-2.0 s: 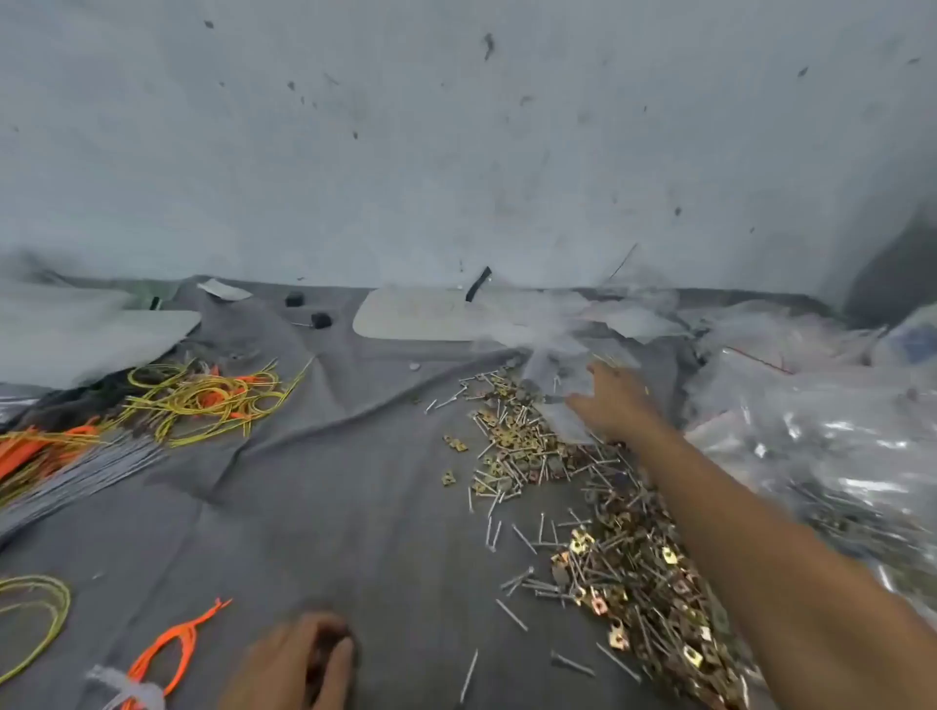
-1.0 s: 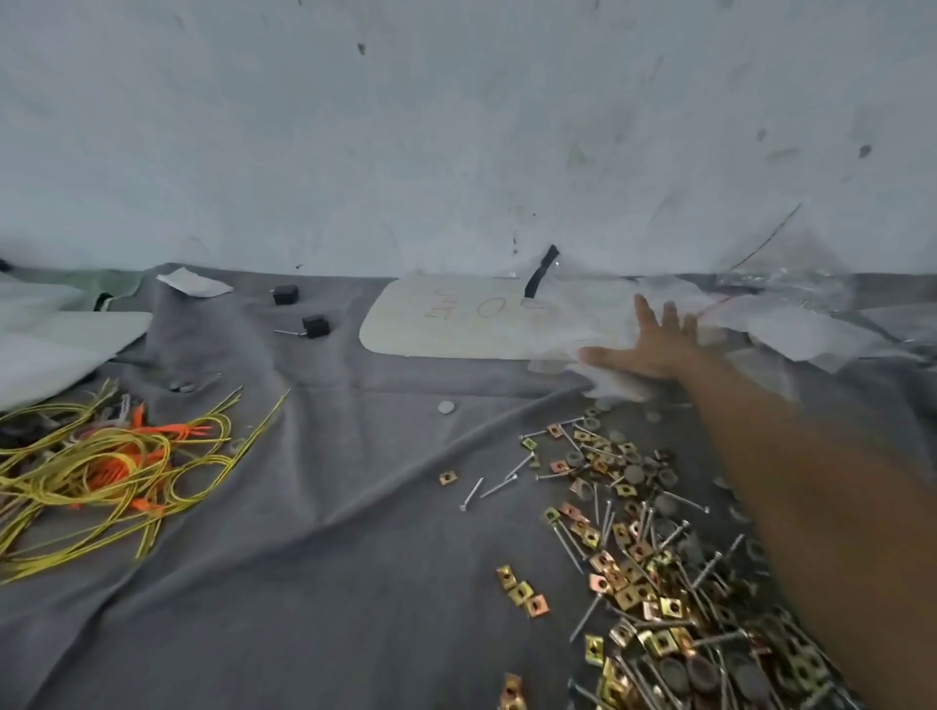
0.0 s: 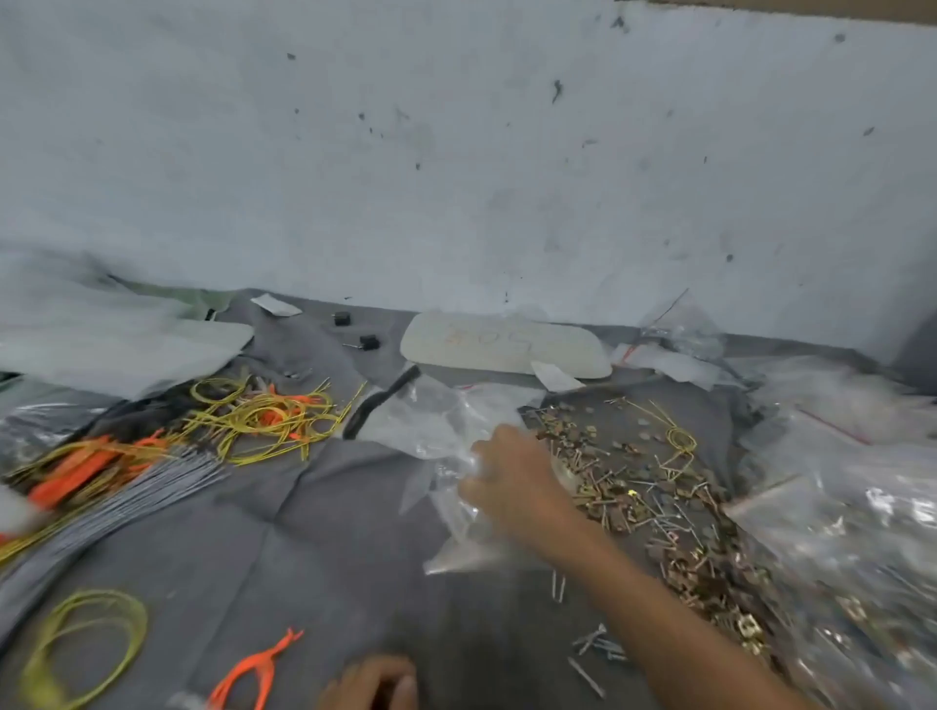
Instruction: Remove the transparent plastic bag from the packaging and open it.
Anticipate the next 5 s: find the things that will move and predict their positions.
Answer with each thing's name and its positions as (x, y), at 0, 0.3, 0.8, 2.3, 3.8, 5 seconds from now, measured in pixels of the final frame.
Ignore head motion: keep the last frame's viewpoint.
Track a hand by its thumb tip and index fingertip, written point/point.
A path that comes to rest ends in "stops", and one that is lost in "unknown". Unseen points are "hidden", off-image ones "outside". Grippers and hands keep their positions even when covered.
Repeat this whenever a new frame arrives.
large clear packaging bag with black strip: (414, 442) (303, 512) (28, 359) (52, 454) stops
bunch of small clear zip bags: hidden (437, 611) (446, 652) (366, 513) (358, 521) (358, 521)
small clear zip bag: hidden hidden hidden hidden (447, 667) (405, 667)

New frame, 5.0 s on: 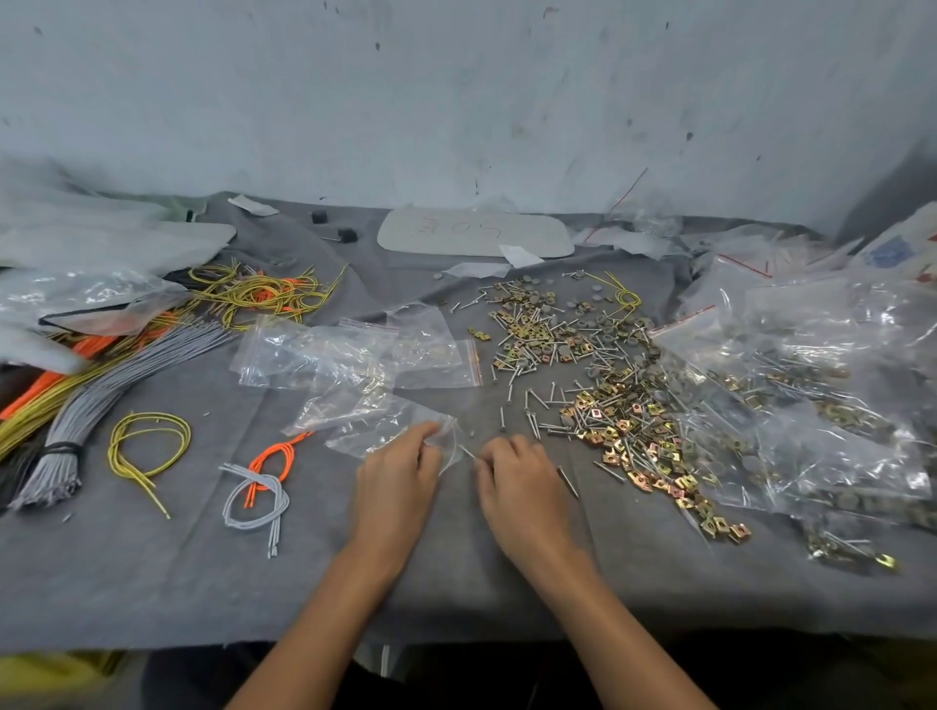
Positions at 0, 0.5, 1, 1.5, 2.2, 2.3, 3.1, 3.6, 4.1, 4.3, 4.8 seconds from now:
silver screw: (502, 419) (502, 419) (501, 413) (453, 449) hidden hidden hidden hidden hidden hidden hidden
silver screw: (568, 482) (568, 482) (568, 482) (568, 482) (568, 482) (568, 482) (568, 482) (568, 482) (568, 482) (556, 476) (524, 460)
left hand: (425, 445)/(436, 421) (444, 453)/(456, 423) (435, 444)/(448, 418) (432, 450)/(451, 413) stops
right hand: (481, 455)/(486, 458) (454, 450)/(453, 448) (499, 421)/(504, 420) (468, 456)/(464, 454) (534, 413)/(544, 407) (530, 417)/(541, 412) (456, 469)/(438, 451) (535, 433)/(542, 427) (472, 469)/(450, 442) (510, 469)/(500, 450) (531, 464)/(530, 470)

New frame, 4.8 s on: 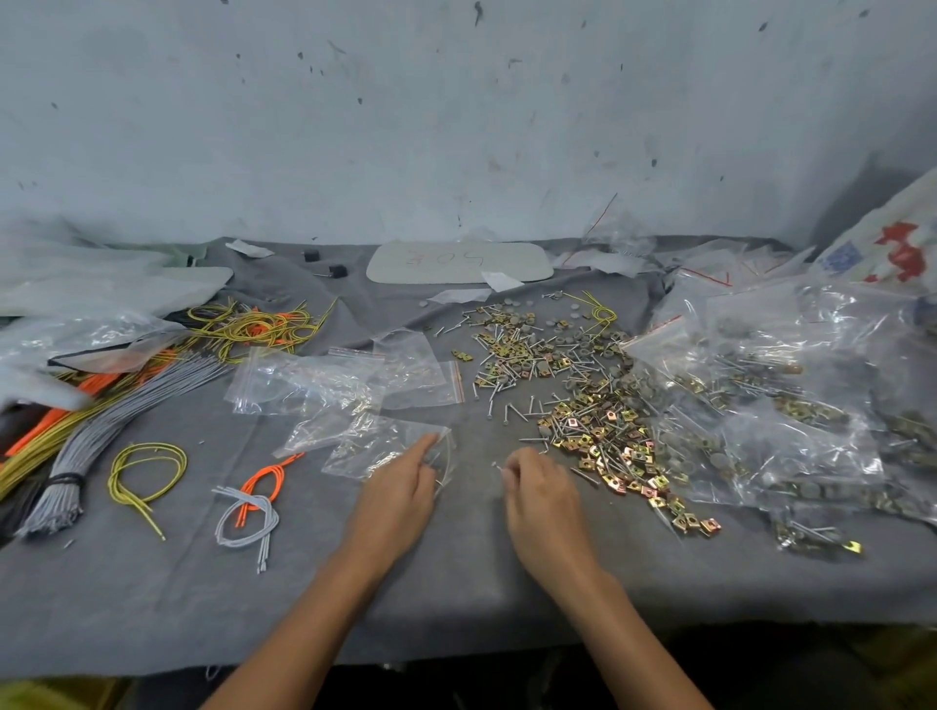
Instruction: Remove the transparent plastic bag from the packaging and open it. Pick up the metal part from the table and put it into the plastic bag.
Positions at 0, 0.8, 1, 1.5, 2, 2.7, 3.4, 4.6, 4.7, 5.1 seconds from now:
silver screw: (499, 467) (438, 456) hidden hidden hidden hidden hidden hidden hidden hidden
silver screw: (529, 455) (529, 455) (522, 458) (475, 451) hidden hidden hidden hidden hidden hidden
square brass clip nut: hidden hidden hidden hidden hidden (560, 438) (544, 423) (436, 461) (432, 461) hidden
right hand: (506, 471)/(506, 477) (448, 467)/(448, 458) (530, 456)/(527, 437) (483, 457)/(475, 448) (473, 468)/(465, 452) (561, 442)/(558, 436) (544, 434)/(541, 419) (433, 464)/(430, 459) (433, 461)/(431, 452) (553, 439)/(543, 436)

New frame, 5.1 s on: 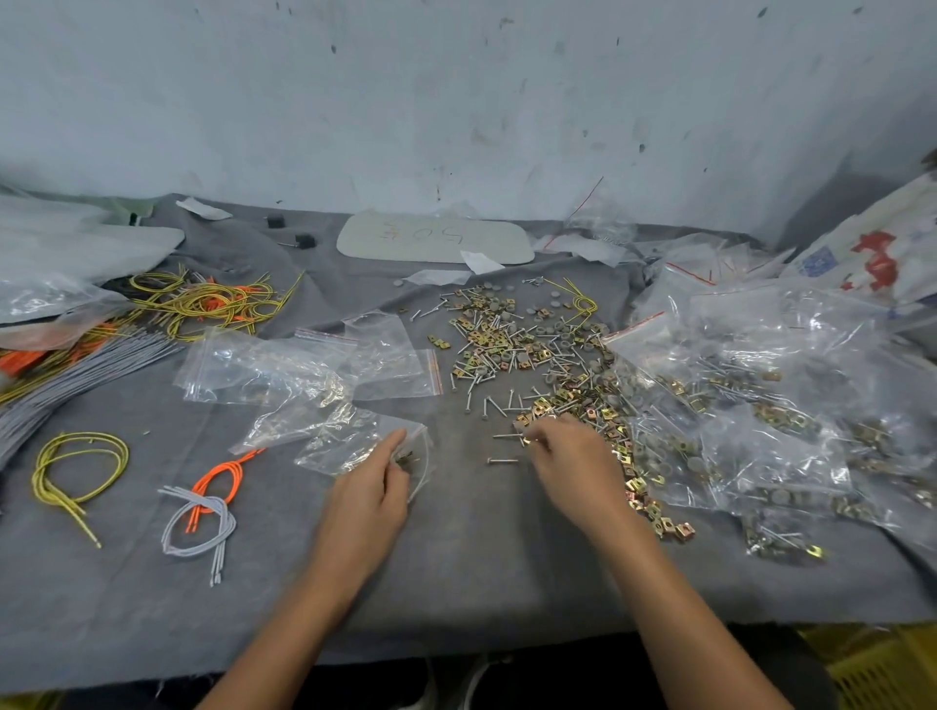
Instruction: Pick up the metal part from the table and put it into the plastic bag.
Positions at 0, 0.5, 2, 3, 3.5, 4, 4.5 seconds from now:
square brass clip nut: hidden hidden hidden hidden (548, 463) (550, 430) (541, 410)
right hand: (535, 439)/(524, 435) (543, 442)/(540, 438) (417, 457)/(421, 464) (517, 450)/(508, 449) (544, 462)/(539, 457) (548, 442)/(557, 441) (534, 424)/(529, 406)

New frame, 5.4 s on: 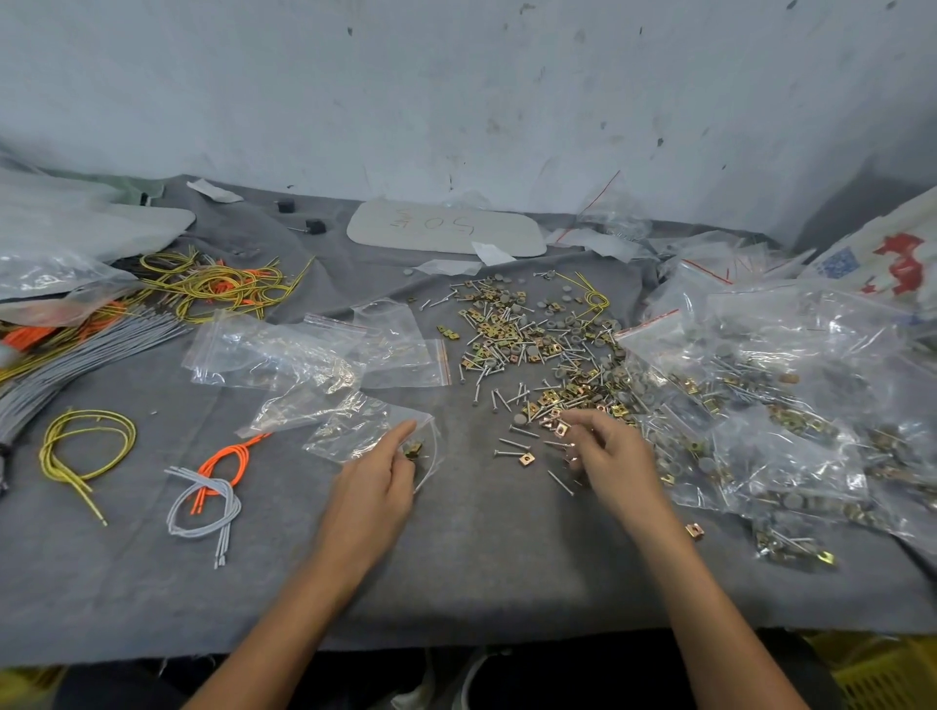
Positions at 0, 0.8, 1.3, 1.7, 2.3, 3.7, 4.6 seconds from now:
small clear zip bag: (372, 433) (370, 432) (369, 433) (394, 437) (378, 431) stops
left hand: (401, 453)/(415, 417) (397, 453)/(413, 414) (396, 450)/(410, 412) (441, 498)/(448, 450) (395, 442)/(409, 416) (396, 441)/(409, 419) (390, 445)/(412, 408)
right hand: (571, 428)/(559, 417) (460, 444)/(445, 439) (496, 389)/(513, 407) (498, 397)/(500, 401) (524, 420)/(513, 416) (464, 424)/(453, 418) (512, 331)/(516, 327)

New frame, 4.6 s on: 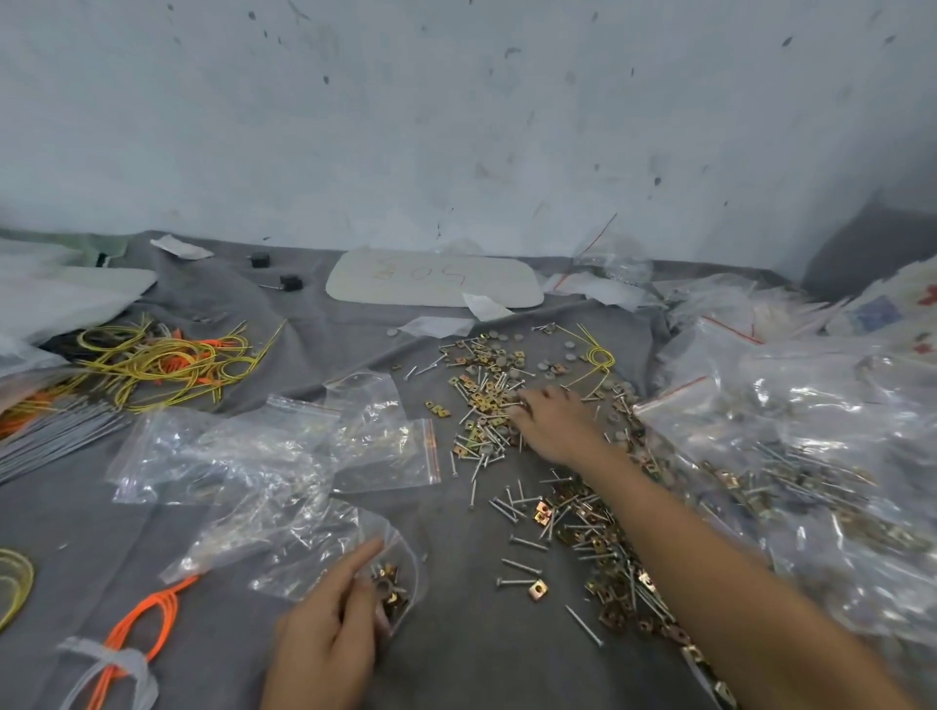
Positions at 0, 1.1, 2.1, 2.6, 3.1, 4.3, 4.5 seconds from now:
right hand: (511, 404)/(515, 395) (554, 499)/(554, 481) (398, 613)/(376, 579) (516, 559)/(507, 545) (417, 585)/(412, 584) (427, 564)/(433, 562) (401, 599)/(409, 593)

